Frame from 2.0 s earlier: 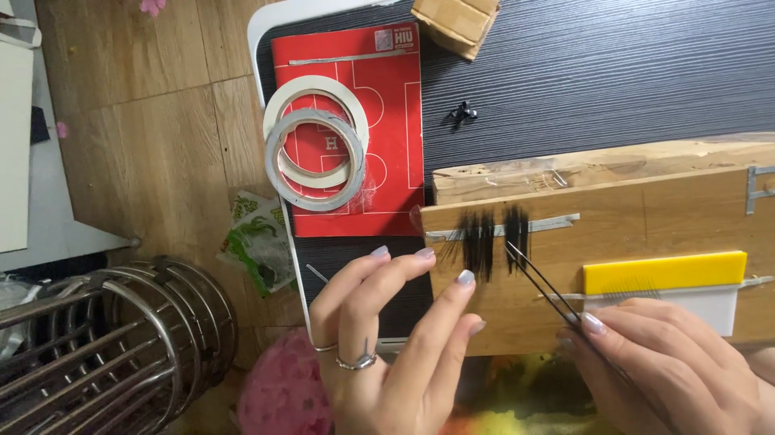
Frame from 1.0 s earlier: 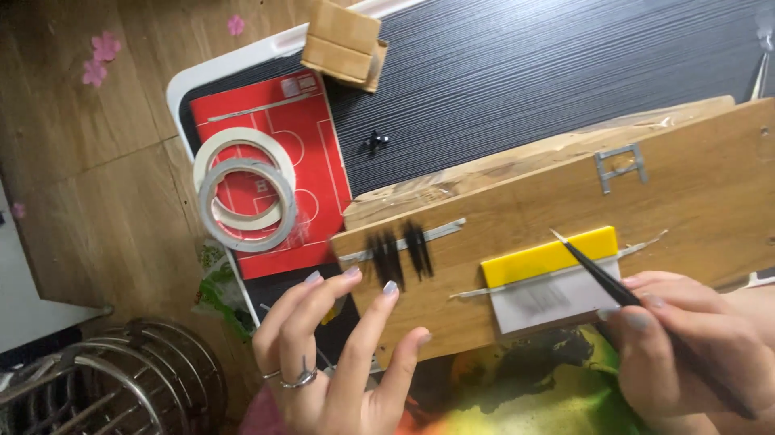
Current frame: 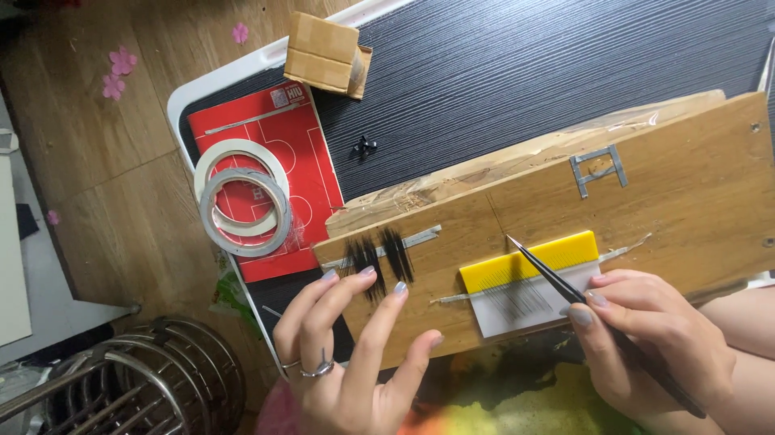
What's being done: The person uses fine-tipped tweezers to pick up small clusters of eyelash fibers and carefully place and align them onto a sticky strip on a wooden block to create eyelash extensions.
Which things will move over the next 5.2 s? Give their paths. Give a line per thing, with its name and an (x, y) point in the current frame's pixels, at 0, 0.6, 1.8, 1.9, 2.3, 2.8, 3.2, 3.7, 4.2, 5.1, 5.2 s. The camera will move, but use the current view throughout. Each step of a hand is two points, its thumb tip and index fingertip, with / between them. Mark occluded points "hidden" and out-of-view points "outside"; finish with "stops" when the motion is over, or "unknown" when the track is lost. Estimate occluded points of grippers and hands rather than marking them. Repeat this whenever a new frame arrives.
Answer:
black fine-tipped tweezers: (603, 324) (596, 328) (593, 349) (600, 349) (683, 375) (746, 300) (751, 296) (749, 293) (673, 316) (676, 326) (680, 327)
left hand: (432, 326)/(401, 293) (439, 334)/(405, 305) (440, 356)/(413, 333) (443, 357)/(416, 332) (460, 350)/(431, 324) (466, 346)/(441, 316) (469, 350)/(445, 318) stops
right hand: (585, 312)/(595, 303) (571, 315)/(589, 311) (562, 333)/(587, 342) (571, 332)/(590, 342) (646, 350)/(669, 366) (719, 275)/(732, 293) (726, 270)/(730, 287) (720, 273)/(735, 274) (639, 298)/(664, 300) (646, 308)/(668, 313) (650, 306)/(672, 314)

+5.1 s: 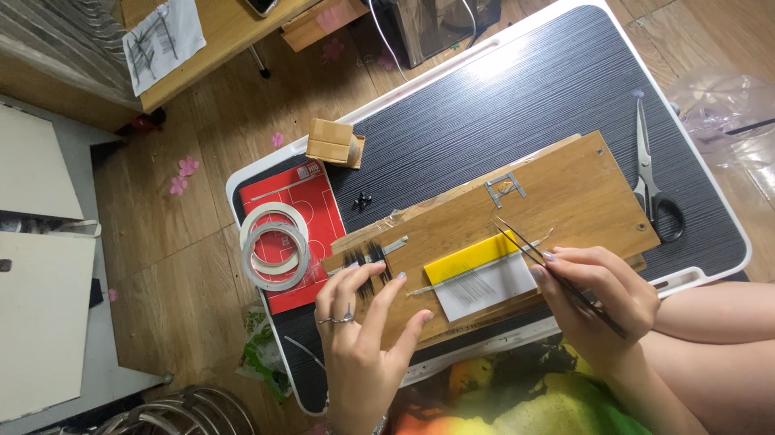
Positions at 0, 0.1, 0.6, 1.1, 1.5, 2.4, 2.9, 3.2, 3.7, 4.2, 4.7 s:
black fine-tipped tweezers: (559, 277) (563, 278) (571, 265) (575, 254) (573, 252) (579, 252) (581, 264) (586, 308) (613, 252) (610, 181) (619, 173)
left hand: (426, 307)/(402, 280) (426, 307)/(402, 280) (424, 307)/(400, 279) (423, 305)/(399, 280) (423, 307)/(399, 280) (424, 309)/(398, 282) (423, 309)/(396, 282) (421, 310)/(397, 282) (419, 311)/(396, 283) (410, 321)/(386, 294) (414, 322)/(389, 294)
right hand: (540, 268)/(552, 268) (543, 266)/(556, 269) (555, 254)/(565, 248) (555, 237)/(570, 239) (553, 236)/(567, 237) (560, 237)/(576, 240) (564, 251)/(583, 254) (565, 296)/(585, 306) (584, 236)/(600, 239) (573, 187)/(582, 180) (582, 179)/(593, 167)

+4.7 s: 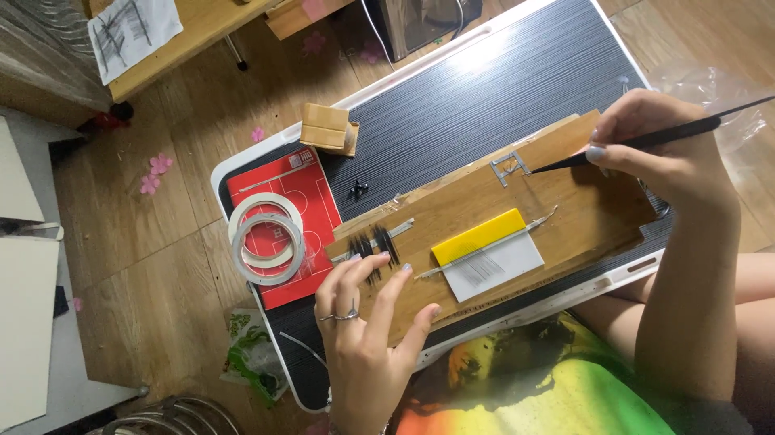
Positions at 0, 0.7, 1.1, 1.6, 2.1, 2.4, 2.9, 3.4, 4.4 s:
black fine-tipped tweezers: (625, 146) (577, 244) (569, 236) (582, 237) (587, 240) (574, 238) (588, 242) (643, 285) (624, 246)
left hand: (433, 300)/(407, 272) (436, 291)/(410, 264) (436, 290)/(414, 261) (438, 288)/(414, 261) (438, 288)/(414, 261) (438, 288)/(413, 261) (440, 288)/(416, 260) (448, 285)/(422, 260) (455, 286)/(432, 259)
right hand: (588, 153)/(599, 141) (558, 234)/(572, 233) (550, 224)/(563, 225) (566, 223)/(577, 227) (569, 227)/(582, 227) (555, 228)/(568, 227) (570, 227)/(579, 233) (638, 286)/(644, 284) (603, 233)/(616, 234)

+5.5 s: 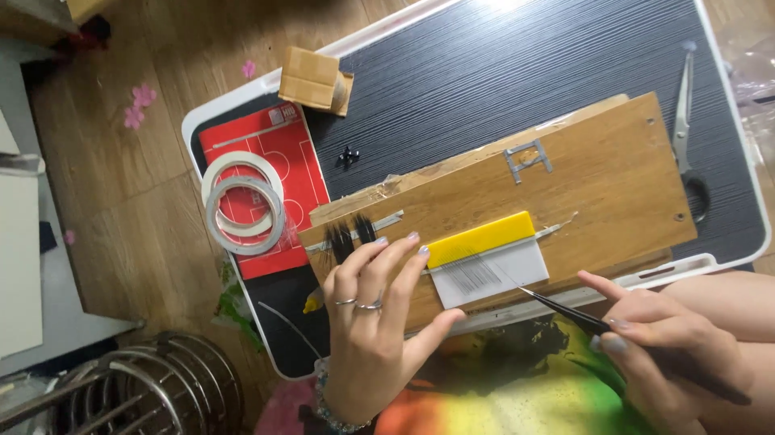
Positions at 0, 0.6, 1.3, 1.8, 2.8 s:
black fine-tipped tweezers: (632, 344) (599, 332) stops
small cluster of black eyelash fibers: (506, 277) (493, 272) stops
right hand: (614, 334)/(624, 334) (593, 332)/(586, 317) (585, 330)/(581, 320) (580, 329)/(579, 325) (587, 332)/(583, 324)

